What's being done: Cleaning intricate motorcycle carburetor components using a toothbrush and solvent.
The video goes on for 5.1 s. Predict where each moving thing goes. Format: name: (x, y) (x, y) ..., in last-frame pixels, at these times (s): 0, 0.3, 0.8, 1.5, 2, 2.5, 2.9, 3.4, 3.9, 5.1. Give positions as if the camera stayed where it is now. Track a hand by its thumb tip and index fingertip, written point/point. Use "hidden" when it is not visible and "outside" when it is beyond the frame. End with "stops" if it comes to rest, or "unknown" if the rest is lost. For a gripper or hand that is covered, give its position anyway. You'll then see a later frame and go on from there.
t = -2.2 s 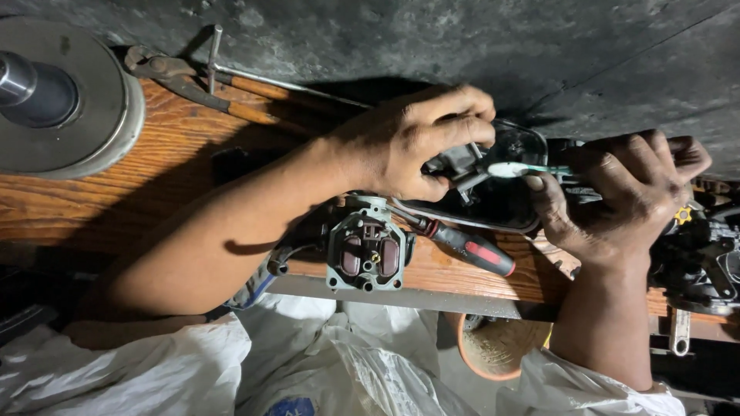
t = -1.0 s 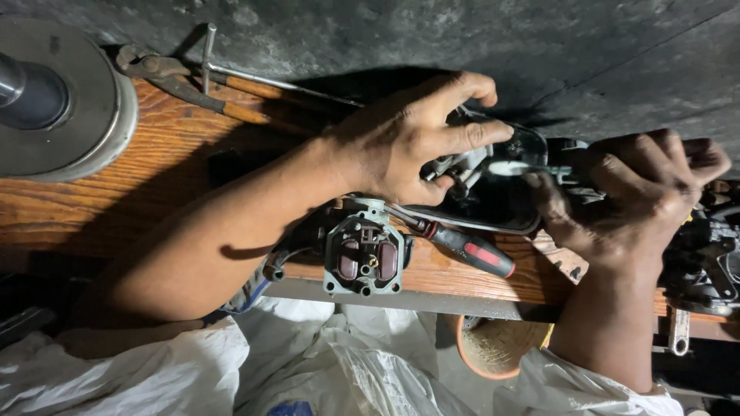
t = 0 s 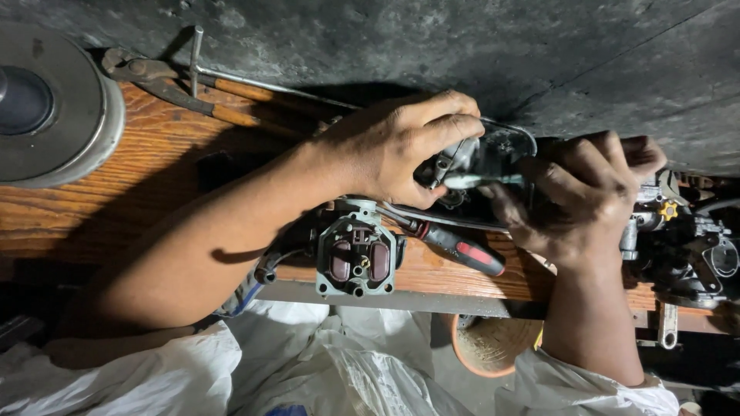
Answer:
gray metal carburetor float bowl: (456, 157) (456, 161) (462, 159) (455, 159) (456, 155) (459, 148) (449, 148) (440, 151) (436, 151) (432, 155)
green and white toothbrush: (497, 179) (549, 142) (524, 172) (511, 148) (537, 149) (542, 164) (500, 187) (526, 148) (509, 135) (514, 141)
left hand: (444, 188)/(478, 130) (446, 190)/(480, 127) (448, 199)/(478, 127) (438, 181)/(503, 105) (437, 189)/(504, 94) (446, 191)/(492, 91) (445, 207)/(489, 96) (433, 205)/(494, 100) (420, 191)/(495, 95) (427, 201)/(438, 133)
right hand: (499, 189)/(521, 177) (553, 137)/(582, 164) (513, 160)/(537, 167) (505, 150)/(525, 149) (542, 155)/(573, 188) (537, 159)/(567, 176) (488, 196)/(497, 167) (544, 149)/(538, 146) (547, 153)/(525, 127) (524, 143)/(532, 139)

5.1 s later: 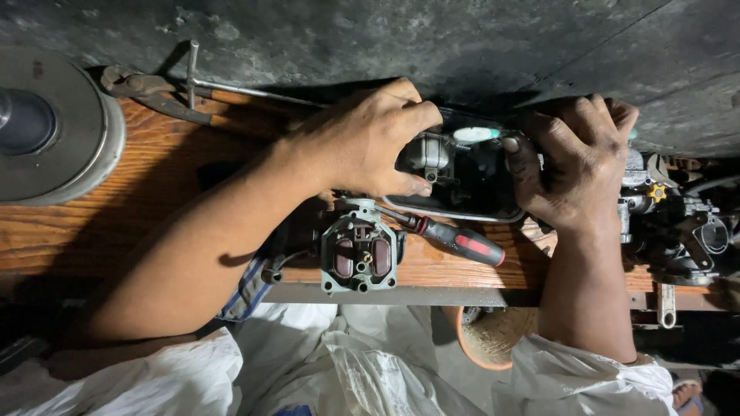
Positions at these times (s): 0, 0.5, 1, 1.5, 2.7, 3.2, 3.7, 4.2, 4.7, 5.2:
gray metal carburetor float bowl: (427, 153) (431, 154) (443, 149) (438, 148) (445, 147) stops
green and white toothbrush: (504, 134) (495, 143) (525, 137) (503, 147) (527, 136) (532, 139) (531, 140) (519, 157) (527, 148) (528, 148)
left hand: (424, 197)/(431, 131) (439, 183)/(454, 123) (438, 180)/(453, 125) (437, 181)/(450, 125) (432, 180)/(448, 127) (428, 179)/(447, 128) (427, 176)/(445, 129) (427, 175)/(444, 127) (428, 176)/(449, 129) (426, 175)/(449, 126)
right hand: (514, 135)/(522, 131) (502, 147)/(507, 130) (532, 153)/(542, 138) (505, 149)/(550, 181) (524, 131)/(552, 165) (523, 138)/(574, 158) (524, 139)/(572, 140) (508, 149)/(552, 180) (516, 147)/(545, 156) (518, 151)/(577, 174)

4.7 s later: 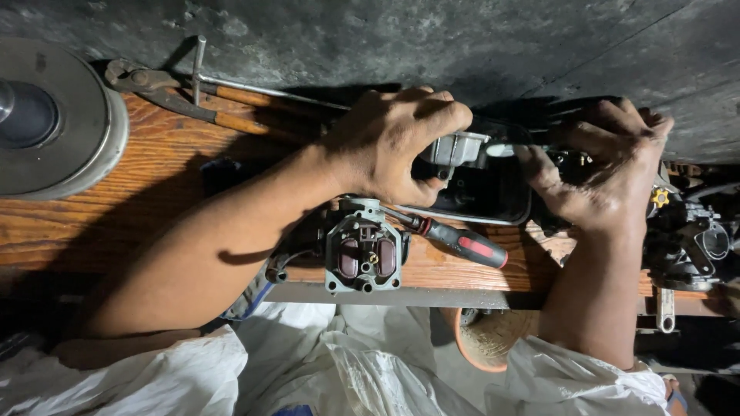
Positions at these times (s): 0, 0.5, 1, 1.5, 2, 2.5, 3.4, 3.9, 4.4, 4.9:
gray metal carburetor float bowl: (454, 149) (455, 147) (456, 143) (458, 128) (455, 130) (453, 130) (453, 130) (450, 128) (450, 120) (449, 116)
green and white toothbrush: (532, 150) (533, 150) (510, 181) (501, 171) (507, 160) (505, 165) (521, 153) (519, 150) (536, 153) (537, 149)
left hand: (433, 177)/(455, 130) (431, 176)/(456, 127) (438, 172)/(458, 120) (448, 161)/(449, 109) (444, 164)/(434, 119) (442, 161)/(440, 118) (442, 161)/(437, 116) (444, 160)/(434, 117) (457, 156)/(448, 100) (462, 143)/(473, 67)
right hand: (521, 150)/(550, 159) (523, 153)/(582, 178) (505, 188)/(531, 184) (474, 180)/(501, 164) (499, 162)/(529, 171) (492, 162)/(517, 172) (506, 146)/(557, 186) (508, 144)/(551, 184) (523, 147)/(557, 167) (515, 136)/(556, 168)

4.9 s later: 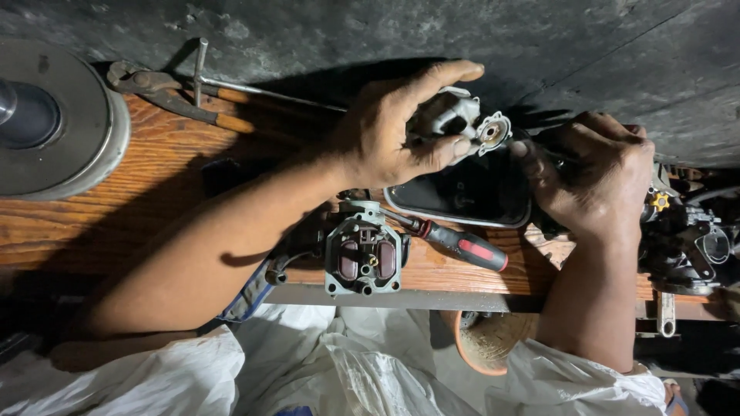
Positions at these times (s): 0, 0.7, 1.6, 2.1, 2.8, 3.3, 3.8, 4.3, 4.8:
gray metal carburetor float bowl: (449, 119) (452, 140) (451, 147) (447, 160) (446, 163) (448, 159) (462, 141) stops
green and white toothbrush: (536, 151) (521, 162) (518, 172) (510, 164) (509, 157) (513, 159) (505, 161) (514, 149) (524, 151)
left hand: (462, 145)/(473, 70) (431, 172)/(472, 111) (422, 177)/(467, 120) (419, 178)/(477, 126) (418, 178)/(481, 128) (417, 178)/(483, 121) (433, 173)/(483, 116) (439, 176)/(487, 103) (448, 183)/(476, 108)
right hand: (515, 139)/(556, 171) (499, 149)/(527, 151) (513, 175)/(525, 168) (518, 168)/(515, 156) (508, 162)/(540, 170) (521, 170)/(553, 165) (503, 163)/(541, 174) (506, 148)/(536, 159) (530, 161)/(563, 166)

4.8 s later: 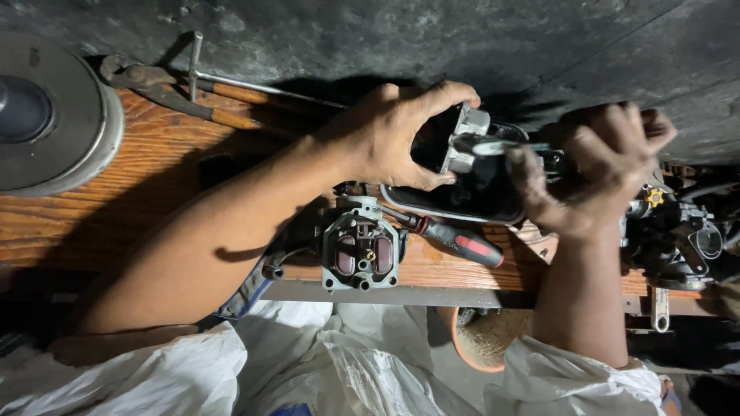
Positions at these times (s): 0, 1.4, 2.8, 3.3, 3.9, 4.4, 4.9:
green and white toothbrush: (523, 147) (537, 140) (514, 138) (536, 139) (542, 148) (546, 137) (516, 134)
left hand: (448, 179)/(476, 103) (439, 173)/(472, 109) (422, 164)/(472, 111) (437, 171)/(458, 111) (443, 139)/(484, 101) (445, 166)/(498, 117) (452, 172)/(480, 104)
right hand: (529, 156)/(562, 162) (534, 138)/(561, 145) (516, 136)/(535, 154) (530, 139)/(550, 140) (526, 146)/(570, 166) (541, 138)/(562, 143) (513, 137)/(536, 162)

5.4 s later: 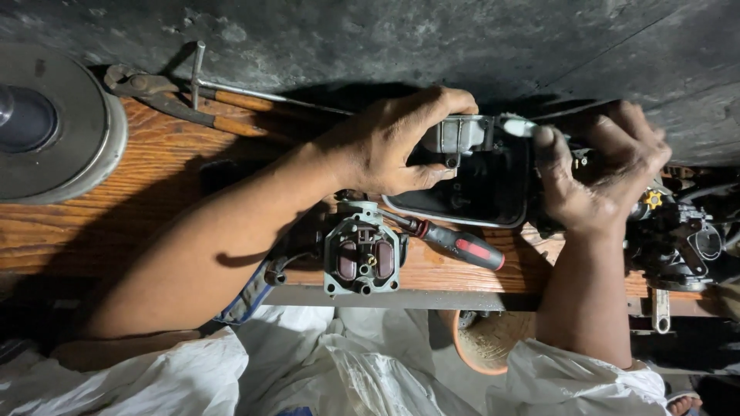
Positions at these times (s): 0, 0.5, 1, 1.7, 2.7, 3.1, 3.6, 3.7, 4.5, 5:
gray metal carburetor float bowl: (456, 136) (452, 138) (453, 140) (454, 136) (453, 120) stops
green and white toothbrush: (543, 132) (541, 129) (532, 161) (516, 174) (504, 169) (524, 154) (530, 174) (529, 165) (514, 166) (512, 166)
left hand: (449, 172)/(471, 113) (439, 175)/(457, 122) (437, 173)/(453, 127) (440, 173)/(455, 124) (455, 156)/(455, 101) stops
right hand: (541, 130)/(580, 162) (538, 120)/(572, 170) (524, 153)/(551, 174) (503, 171)/(529, 171) (495, 173)/(517, 168) (530, 163)/(557, 160) (526, 174)/(552, 173) (526, 169)/(558, 174) (515, 169)/(541, 163) (502, 172)/(527, 168)

